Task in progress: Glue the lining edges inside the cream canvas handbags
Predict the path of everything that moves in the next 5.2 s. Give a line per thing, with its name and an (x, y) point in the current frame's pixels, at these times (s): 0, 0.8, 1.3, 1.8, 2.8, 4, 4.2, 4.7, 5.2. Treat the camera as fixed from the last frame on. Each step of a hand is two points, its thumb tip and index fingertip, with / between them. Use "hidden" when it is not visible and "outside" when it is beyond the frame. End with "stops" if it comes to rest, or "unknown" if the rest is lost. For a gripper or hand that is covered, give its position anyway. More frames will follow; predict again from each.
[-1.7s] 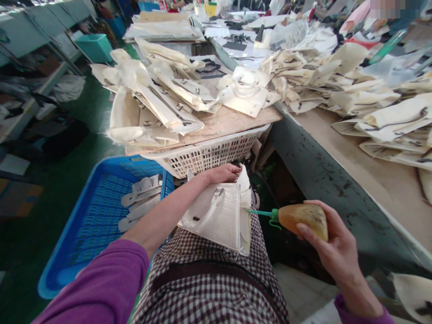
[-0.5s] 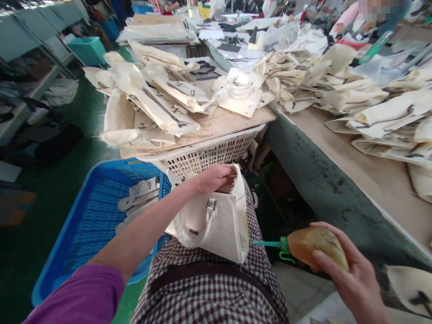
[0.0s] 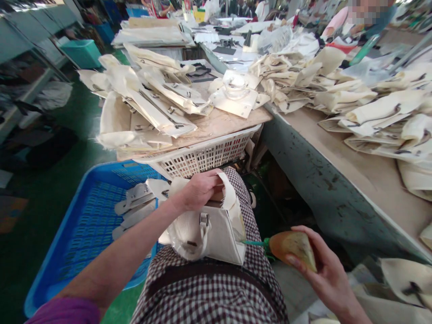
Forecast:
amber glue bottle with green nozzle: (291, 248) (297, 254) (293, 253) (292, 250) (294, 254) (295, 252) (290, 252) (292, 257) (298, 256)
cream canvas handbag: (206, 223) (204, 226) (196, 224) (192, 220) (191, 221) (190, 223) (191, 224) (190, 224) (188, 228)
left hand: (220, 184)/(228, 191) (221, 188)/(228, 194) (216, 200)/(224, 203) (216, 210)/(223, 213) (216, 213)/(223, 214) (218, 214)/(225, 217) (219, 215)/(225, 216) (218, 214)/(225, 216) (215, 222)/(222, 222)
right hand: (289, 252)/(294, 232) (295, 255)/(301, 237) (292, 248)/(293, 239) (290, 247)/(294, 237) (293, 250)/(296, 239) (293, 246)/(298, 239) (290, 250)/(295, 240) (293, 252)/(294, 242) (297, 250)/(301, 242)

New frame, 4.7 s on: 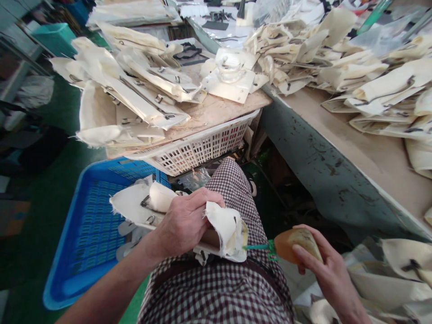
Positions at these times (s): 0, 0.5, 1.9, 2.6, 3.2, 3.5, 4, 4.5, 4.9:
amber glue bottle with green nozzle: (295, 247) (301, 245) (299, 252) (305, 276) (301, 259) (303, 266) (298, 258) (296, 255) (295, 255)
cream canvas handbag: (186, 225) (183, 229) (180, 236) stops
left hand: (216, 211)/(223, 213) (212, 220)/(220, 219) (214, 243)/(221, 236) (216, 239)/(224, 236) stops
right hand: (296, 242)/(297, 231) (300, 240)/(303, 230) (296, 243)/(297, 237) (303, 266)/(298, 252) (299, 250)/(302, 243) (303, 254)/(298, 244) (297, 249)/(297, 244) (295, 246)/(297, 241) (295, 251)/(298, 242)

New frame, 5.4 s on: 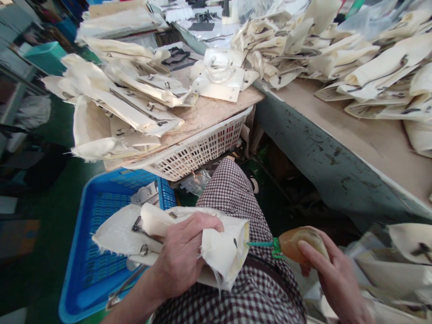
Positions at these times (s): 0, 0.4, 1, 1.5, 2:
amber glue bottle with green nozzle: (302, 246) (307, 247) (315, 246) (322, 245) (295, 227)
cream canvas handbag: (178, 241) (174, 244) (163, 247) (172, 250) (174, 246)
left hand: (216, 240)/(224, 237) (213, 239)/(224, 238) (210, 229)/(221, 229) (208, 225)/(219, 223) (208, 224)/(220, 222)
right hand: (301, 238)/(302, 234) (309, 240)/(310, 232) unknown

